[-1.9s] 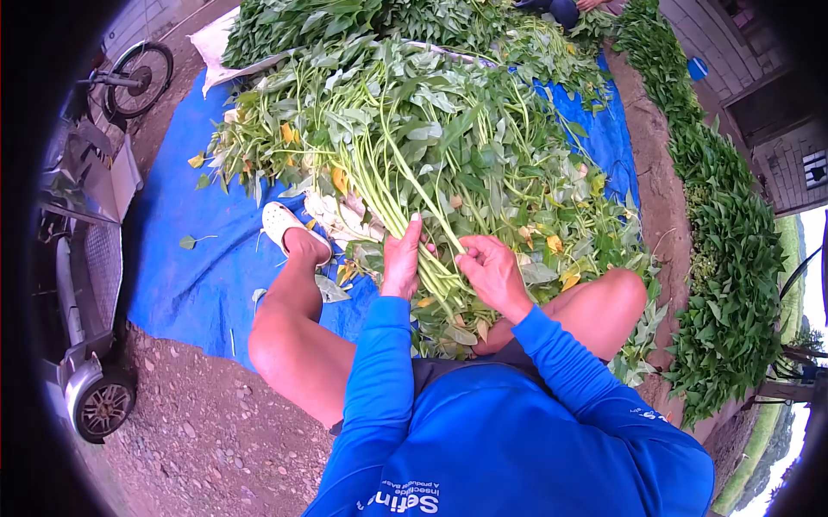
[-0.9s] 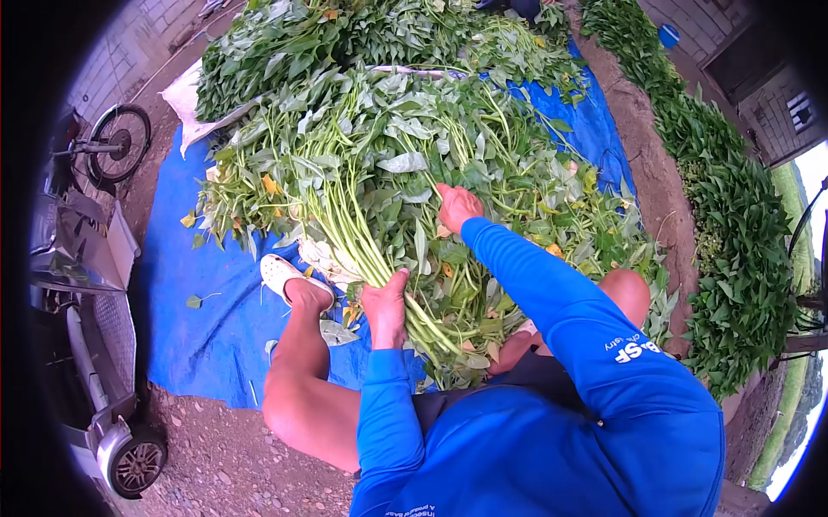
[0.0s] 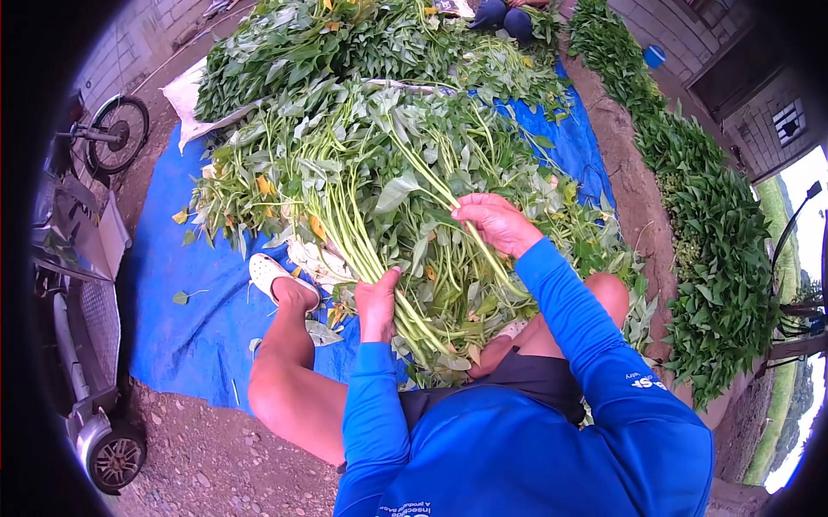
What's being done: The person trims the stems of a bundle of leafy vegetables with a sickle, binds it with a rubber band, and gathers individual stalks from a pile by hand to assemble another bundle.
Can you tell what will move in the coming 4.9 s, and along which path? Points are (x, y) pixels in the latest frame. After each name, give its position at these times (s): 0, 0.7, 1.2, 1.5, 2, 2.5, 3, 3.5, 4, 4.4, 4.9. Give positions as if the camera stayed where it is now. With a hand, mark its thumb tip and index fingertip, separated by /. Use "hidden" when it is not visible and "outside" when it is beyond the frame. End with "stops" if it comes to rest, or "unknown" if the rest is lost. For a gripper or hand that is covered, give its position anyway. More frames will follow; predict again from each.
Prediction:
bundle of leafy green stalks: (353, 239) (359, 248) (350, 253) (340, 240) (340, 245) (335, 245) (324, 247) (343, 232) (358, 231) stops
leafy green stalk: (437, 185) (370, 244) hidden hidden hidden hidden hidden hidden hidden hidden hidden
green leaf with thin stem: hidden hidden (431, 284) (407, 291) (421, 284) (409, 283) (567, 195) hidden hidden hidden hidden
leafy green stalk: hidden hidden hidden hidden hidden hidden hidden (465, 212) (462, 209) (457, 200) (473, 173)
left hand: (398, 272)/(392, 268) (387, 264)/(397, 263) (386, 273)/(386, 279) (374, 265)/(376, 267) (369, 260)/(372, 268) (364, 259)/(367, 265) (357, 256)/(361, 261) (382, 264)/(377, 266) (397, 263)/(393, 268) (397, 264)/(394, 269) (401, 261)/(396, 261)
right hand: (454, 213)/(452, 210) (403, 282)/(394, 264) (441, 256)/(439, 239) (460, 303)/(456, 300) (456, 322)/(445, 315) (446, 342)/(446, 342) (581, 240)/(572, 243) (468, 246)/(469, 245) (467, 238)/(469, 232) (460, 232)/(459, 233) (487, 220)/(486, 208)

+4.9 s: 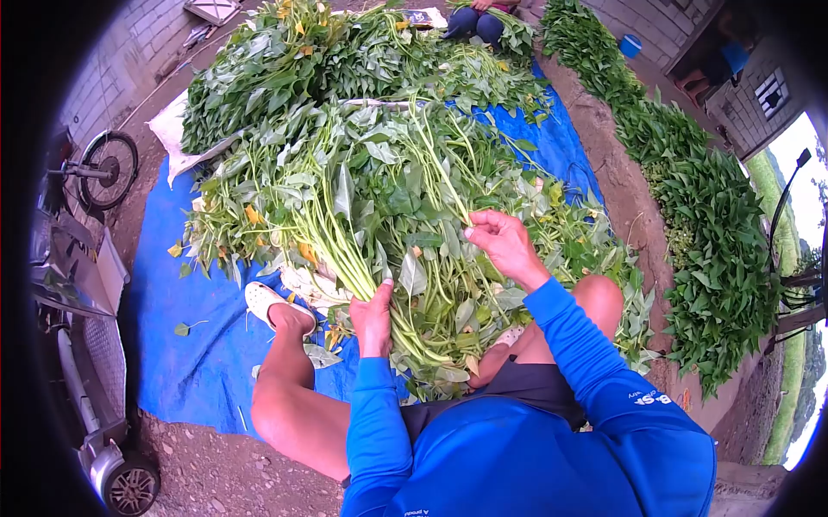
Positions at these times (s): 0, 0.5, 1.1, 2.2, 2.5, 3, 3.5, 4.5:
bundle of leafy green stalks: (343, 255) (360, 269) (349, 256) (353, 256) (351, 253) (354, 264) (362, 264) (360, 260)
leafy green stalk: (449, 187) (378, 276) hidden hidden hidden hidden hidden hidden
leafy green stalk: hidden hidden hidden (524, 152) (543, 96) (406, 220) (398, 250) hidden
left hand: (387, 280)/(382, 281) (396, 296)/(392, 292) (387, 281)/(382, 277) (395, 290)/(393, 286) (394, 287)/(391, 278) (399, 284)/(397, 278) (406, 289)/(403, 283) (404, 286)/(403, 284)
right hand: (467, 233)/(466, 220) (417, 321)/(414, 320) (452, 243)/(460, 232) (566, 155)/(558, 159) (583, 93)/(575, 100) (443, 272)/(442, 258) (427, 303)/(425, 303) (465, 210)/(458, 207)

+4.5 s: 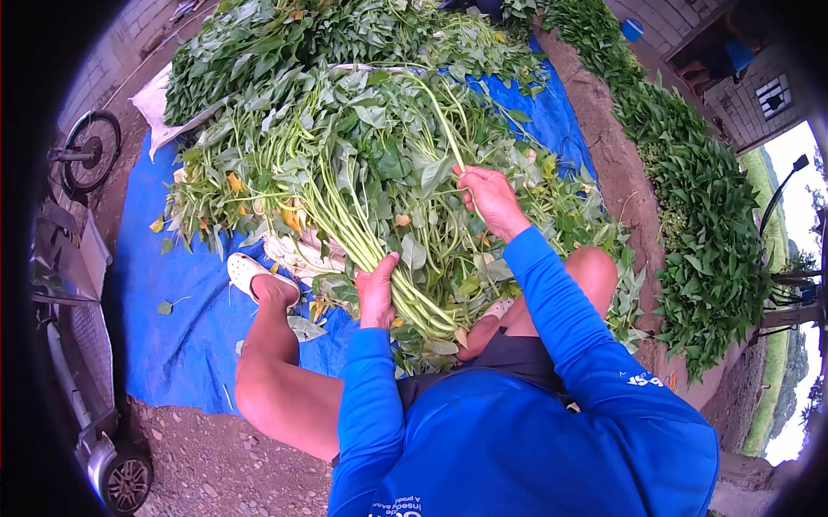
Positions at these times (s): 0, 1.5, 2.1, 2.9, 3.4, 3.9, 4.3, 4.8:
bundle of leafy green stalks: (347, 226) (324, 217) (333, 209) (334, 225) (337, 228) (344, 230) (357, 244) (330, 237)
leafy green stalk: hidden (504, 192) (480, 174) (490, 127) (473, 147) (408, 150) (377, 248) hidden
left hand: (393, 254)/(391, 252) (366, 248)/(362, 249) (375, 249)/(369, 247) (381, 262)/(378, 258) (386, 260)/(385, 258) (394, 260)/(390, 257) (390, 264)/(392, 262) (375, 265)/(372, 261)
right hand: (459, 176)/(452, 172) (540, 218)/(540, 216) (508, 195)/(508, 198) (527, 148)/(517, 150) (501, 159)/(481, 161) (438, 190)/(432, 172) (406, 282)/(404, 276) (463, 258)/(464, 253)

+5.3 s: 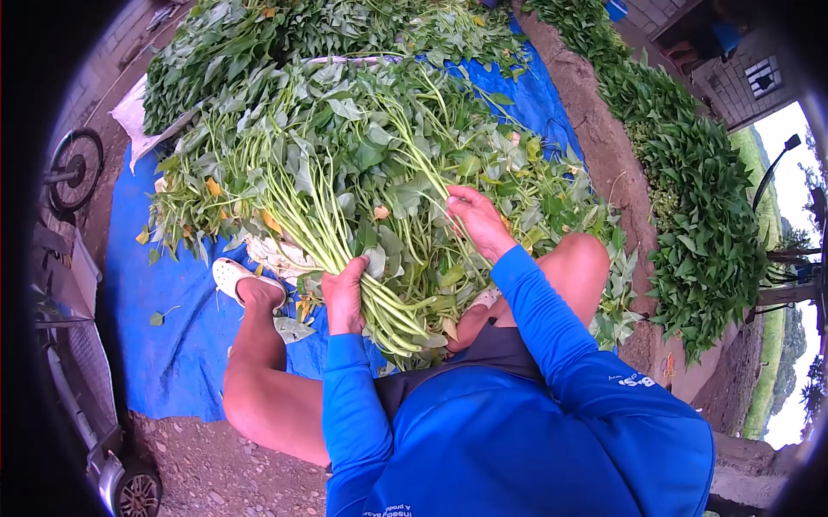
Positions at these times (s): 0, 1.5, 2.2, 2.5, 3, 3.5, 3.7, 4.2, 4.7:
leafy green stalk: hidden hidden (422, 171) (435, 121) (444, 69) (355, 249) hidden hidden hidden
green leaf with thin stem: hidden hidden hidden hidden hidden hidden hidden (417, 284) (451, 291)
left hand: (362, 258)/(359, 252) (362, 257)/(356, 253) (356, 250)/(353, 252) (358, 247)/(357, 250) (364, 254)/(360, 251) (360, 253)/(363, 250) (370, 258)/(369, 259) (360, 248)/(356, 247) (342, 244)/(345, 248)
right hand: (449, 199)/(443, 189) (379, 268)/(376, 242) (445, 184)/(449, 177) (457, 138)/(455, 142) (470, 99)/(469, 93) (384, 272)/(386, 268) (396, 265)/(392, 267) (406, 311)/(408, 310) (464, 306)/(455, 312)

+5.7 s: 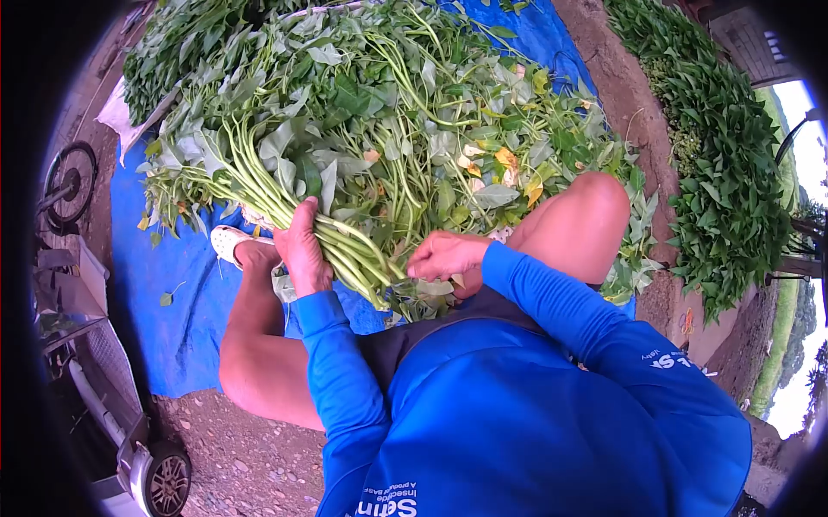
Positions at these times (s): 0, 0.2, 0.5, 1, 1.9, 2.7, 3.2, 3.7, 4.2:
bundle of leafy green stalks: (265, 185) (269, 182) (280, 183) (284, 186) (285, 183) (299, 192) (283, 178) (252, 188) (298, 164)
leafy green stalk: hidden (451, 162) (451, 154) (564, 22) (406, 45) hidden hidden hidden hidden
left hand: (308, 199)/(310, 199) (311, 196)/(307, 195) (329, 205)/(321, 197) (332, 212)/(322, 199) (341, 212)/(329, 198) (344, 212)/(345, 208) (324, 215)/(329, 205) (298, 207)/(302, 203) (342, 204)/(331, 194)
right hand: (415, 277)/(411, 271) (456, 177)/(458, 174) (458, 176)/(466, 178) (603, 74)/(588, 62) (446, 127)/(442, 104) (388, 218)/(382, 205) (385, 245)/(381, 242) (525, 159)/(535, 149) (424, 91)/(427, 96)

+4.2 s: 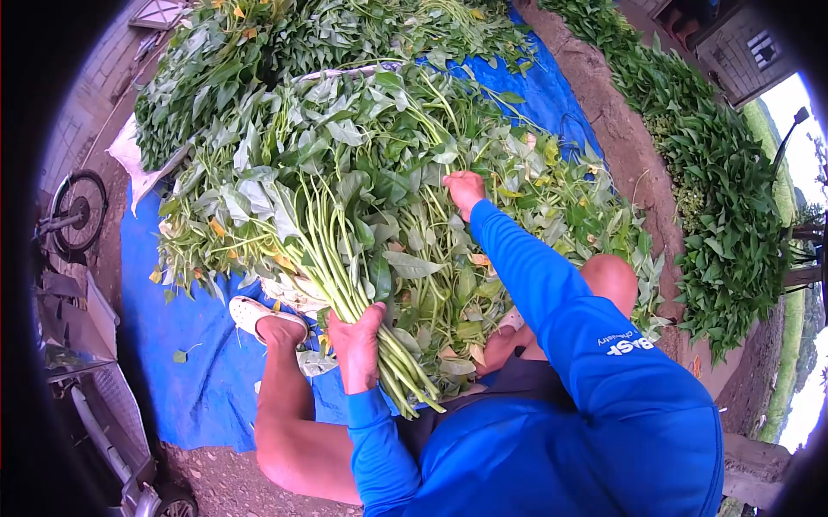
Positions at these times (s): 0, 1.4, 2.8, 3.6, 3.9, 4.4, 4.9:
bundle of leafy green stalks: (330, 265) (357, 279) (307, 276) (299, 270) (260, 284) (307, 253) (314, 252)
leafy green stalk: (440, 153) (381, 273) hidden hidden hidden hidden hidden
leafy green stalk: hidden hidden hidden hidden hidden (456, 173) (470, 144)
left hand: (378, 308)/(364, 295) (394, 303)/(394, 293) (369, 299)/(346, 282) (358, 309)/(340, 286) (318, 303)/(303, 290) (362, 292)/(340, 277) (366, 293)/(350, 277)
right hand: (443, 174)/(447, 179) (421, 328)/(417, 311) (443, 360)/(438, 365) (432, 359)/(427, 349) (528, 255)/(529, 244) (474, 195)/(471, 184) (493, 170)/(493, 159)

